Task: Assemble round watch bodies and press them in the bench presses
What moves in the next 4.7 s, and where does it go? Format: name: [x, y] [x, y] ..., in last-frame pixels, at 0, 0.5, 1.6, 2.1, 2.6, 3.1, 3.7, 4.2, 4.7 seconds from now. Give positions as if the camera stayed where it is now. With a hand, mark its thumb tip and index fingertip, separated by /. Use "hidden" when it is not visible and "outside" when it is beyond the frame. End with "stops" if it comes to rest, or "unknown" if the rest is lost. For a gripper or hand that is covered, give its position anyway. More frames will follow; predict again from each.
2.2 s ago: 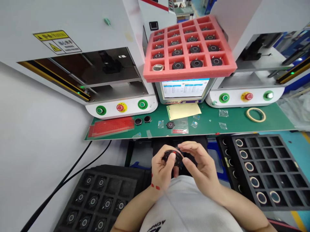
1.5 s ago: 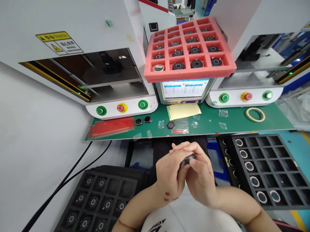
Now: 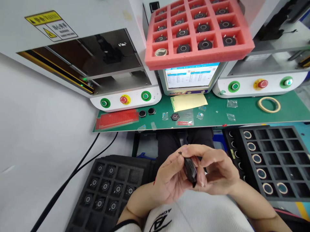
black round watch body: [190, 171] [191, 169] [213, 114] stops
black round watch body: [175, 117] [175, 117] [175, 117] [175, 117] [175, 117] [173, 116] [178, 146] [176, 152] [185, 166]
left hand: [182, 155]/[192, 166] [187, 149]/[195, 164] [172, 127]/[169, 149] [159, 139]/[165, 152] [132, 133]/[145, 152] [133, 134]/[142, 151] [179, 160]/[174, 132] [184, 173]/[175, 137] [191, 181]/[186, 149]
right hand: [187, 188]/[201, 172] [188, 183]/[205, 162] [196, 129]/[195, 130] [172, 165]/[169, 168] [180, 137]/[178, 140] [173, 118]/[174, 109] [176, 156]/[192, 129] [191, 159]/[200, 138] [191, 171]/[193, 173]

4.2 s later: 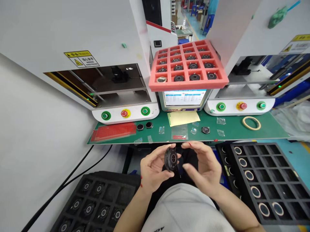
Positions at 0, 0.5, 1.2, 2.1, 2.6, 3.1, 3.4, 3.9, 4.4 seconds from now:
black round watch body: [171, 159] [178, 171] [178, 170] [174, 153] [175, 155] [177, 157] [182, 162] [184, 167] [186, 172]
left hand: [177, 178]/[171, 147] [184, 188]/[179, 156] [184, 185]/[181, 156] [173, 146]/[178, 153] unknown
right hand: [183, 166]/[190, 147] [183, 175]/[185, 178] [178, 182]/[184, 177] [194, 149]/[197, 153] unknown

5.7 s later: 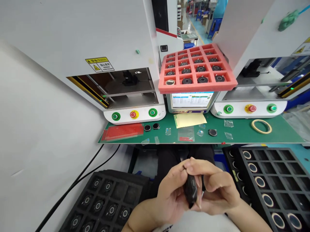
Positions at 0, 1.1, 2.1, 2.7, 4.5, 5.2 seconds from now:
black round watch body: [213, 132] [213, 132] [213, 132] [211, 131] [200, 121] [200, 121]
black round watch body: [190, 189] [190, 181] [188, 123] stops
rose-gold round watch body: hidden hidden hidden [139, 85] [143, 99] [184, 126]
rose-gold round watch body: hidden hidden [245, 80] [245, 80] [254, 85] [209, 131]
left hand: [187, 168]/[196, 177] [188, 164]/[196, 177] [177, 145]/[176, 146] [179, 147]/[178, 146] [145, 103]/[147, 98] [186, 127]/[185, 124]
right hand: [191, 211]/[208, 193] [190, 202]/[205, 180] [185, 122]/[186, 120] [207, 132]/[207, 126] [249, 88]/[254, 83] [206, 127]/[206, 121]

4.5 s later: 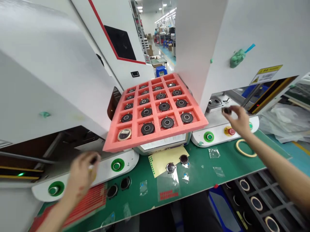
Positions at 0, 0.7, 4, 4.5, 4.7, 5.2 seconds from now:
black round watch body: [184, 159] [184, 159] [212, 102] [214, 104] stops
rose-gold round watch body: [93, 160] [164, 179] [164, 184] [166, 186] [167, 184] [159, 195]
rose-gold round watch body: [227, 111] [197, 173] stops
left hand: [100, 161]/[103, 153] [167, 175]/[165, 170] unknown
right hand: [223, 114]/[226, 108] [191, 167]/[190, 158] [210, 99]/[211, 99] [171, 154]/[173, 151] [169, 153]/[171, 149] [166, 176]/[167, 179]

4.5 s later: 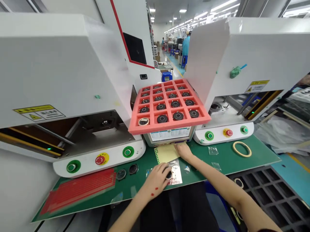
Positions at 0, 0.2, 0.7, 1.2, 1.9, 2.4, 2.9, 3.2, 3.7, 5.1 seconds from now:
rose-gold round watch body: [169, 174] [169, 174] [165, 176] outside outside outside outside outside [164, 217] [172, 188]
rose-gold round watch body: [198, 164] [198, 164] [198, 164] [198, 164] [198, 164] [198, 164] [198, 164] [198, 164] [198, 164] [194, 199]
left hand: [167, 177]/[172, 169] [168, 179]/[174, 171] [164, 178]/[171, 174] outside outside outside outside outside outside/[168, 211] [193, 204]/[202, 203]
right hand: [174, 148]/[176, 146] [172, 147]/[174, 144] [173, 158]/[173, 162] outside outside outside outside outside outside [204, 228]/[203, 196]

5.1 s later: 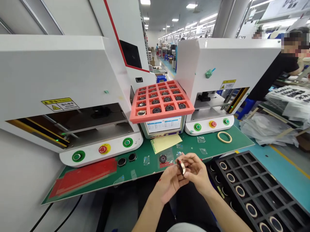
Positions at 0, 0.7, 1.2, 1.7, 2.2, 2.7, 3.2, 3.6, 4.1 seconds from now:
rose-gold round watch body: [181, 167] [177, 185] [179, 192] [178, 189] [177, 189] [176, 189] [171, 179] [168, 166] [168, 170]
left hand: [178, 163]/[185, 166] [173, 189]/[176, 184] [176, 194]/[178, 190] [175, 192]/[177, 187] [174, 191]/[176, 187] [173, 191]/[174, 186] [166, 181]/[167, 176] [167, 170]/[168, 165] [166, 174]/[166, 170]
right hand: [183, 173]/[185, 158] [184, 183]/[184, 183] [185, 193]/[188, 194] [184, 188]/[186, 186] [184, 189]/[185, 191] [184, 186]/[185, 175] [184, 182]/[181, 185] [167, 200]/[165, 205] [162, 197]/[168, 193]

